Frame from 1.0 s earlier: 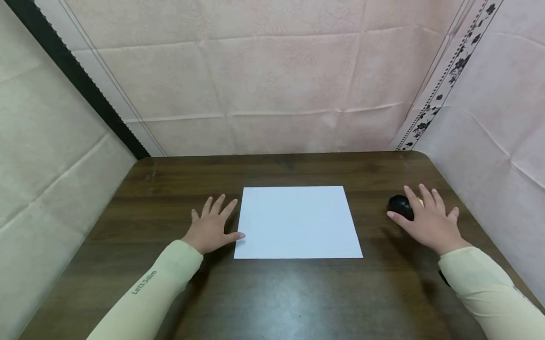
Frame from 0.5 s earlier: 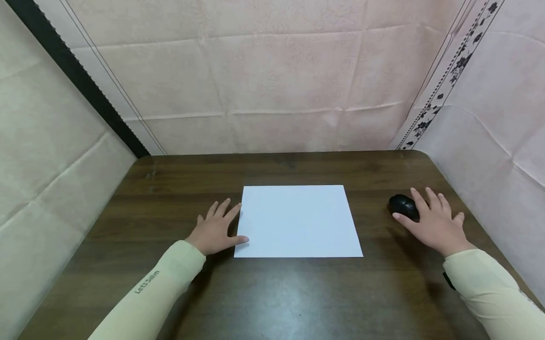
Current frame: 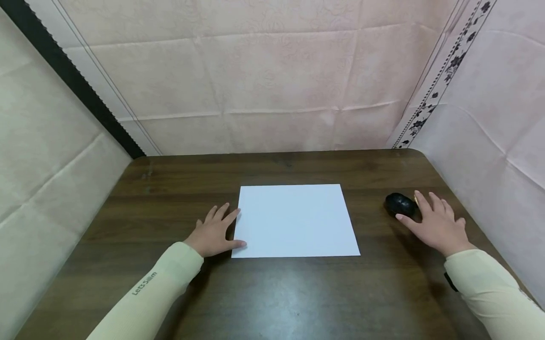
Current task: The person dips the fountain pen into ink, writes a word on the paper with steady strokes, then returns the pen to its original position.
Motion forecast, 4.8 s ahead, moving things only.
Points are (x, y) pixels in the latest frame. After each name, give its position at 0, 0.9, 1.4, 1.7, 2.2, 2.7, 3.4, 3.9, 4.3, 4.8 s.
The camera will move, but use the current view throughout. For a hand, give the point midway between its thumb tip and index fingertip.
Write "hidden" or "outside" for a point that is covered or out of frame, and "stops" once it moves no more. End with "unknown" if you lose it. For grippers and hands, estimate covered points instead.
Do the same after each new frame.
yellow fountain pen: (416, 200) (416, 200) (416, 200) (416, 200) (416, 200) (427, 213) (428, 212) (429, 206) stops
right hand: (405, 202) (422, 206) (425, 209) (428, 214) (430, 220) (431, 223) (433, 222) (433, 214) (433, 210) (432, 210)

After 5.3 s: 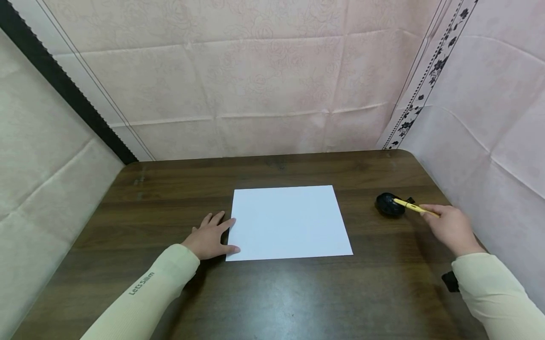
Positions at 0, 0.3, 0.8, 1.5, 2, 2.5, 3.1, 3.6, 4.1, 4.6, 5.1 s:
yellow fountain pen: (415, 208) (414, 208) (417, 207) (415, 202) (412, 202) (411, 203) (411, 205) (409, 203) (407, 200) stops
right hand: (420, 209) (419, 209) (419, 208) (416, 202) (414, 201) (412, 201) (413, 202) (411, 201) (408, 198) stops

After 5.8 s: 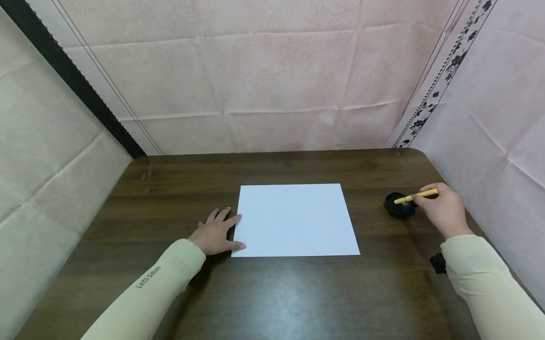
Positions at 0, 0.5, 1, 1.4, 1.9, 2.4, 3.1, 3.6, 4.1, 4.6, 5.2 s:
yellow fountain pen: (416, 196) (421, 193) (418, 189) (408, 185) (394, 184) (373, 184) (347, 181) (334, 180) (324, 183) (317, 185) (311, 189)
right hand: (416, 194) (418, 192) (415, 186) (405, 184) (390, 181) (369, 180) (345, 178) (332, 178) (322, 180) (315, 184) (310, 188)

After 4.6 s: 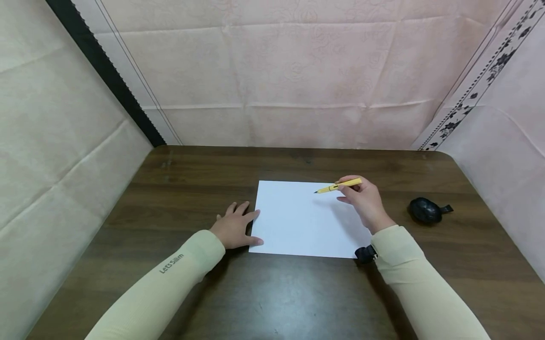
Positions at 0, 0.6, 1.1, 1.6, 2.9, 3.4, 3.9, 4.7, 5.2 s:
yellow fountain pen: (339, 186) (332, 190) (329, 191) (325, 193) hidden (322, 192) (327, 192) (334, 192) (339, 192)
right hand: (336, 185) (331, 188) (327, 190) (323, 191) unknown

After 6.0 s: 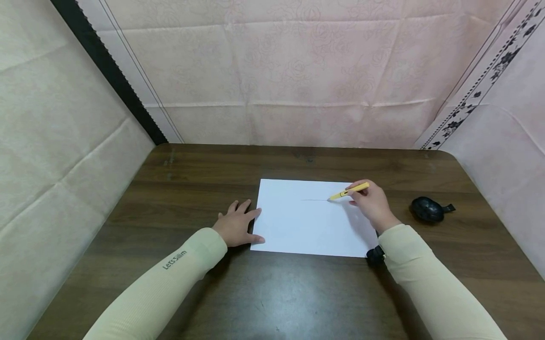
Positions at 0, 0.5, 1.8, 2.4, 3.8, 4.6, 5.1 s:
yellow fountain pen: (349, 192) (353, 192) (339, 181) (337, 180) (336, 183) (335, 187) (335, 189)
right hand: (347, 190) (352, 190) (339, 179) (335, 178) (336, 181) (335, 185) (334, 187)

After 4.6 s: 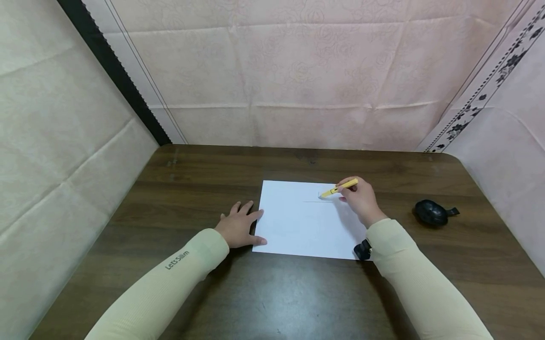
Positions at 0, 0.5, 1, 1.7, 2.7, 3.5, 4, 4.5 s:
yellow fountain pen: (338, 189) (338, 191) (337, 193) (336, 197) (332, 200) (327, 204) stops
right hand: (338, 187) (337, 189) (336, 191) (335, 194) (331, 198) (326, 202) stops

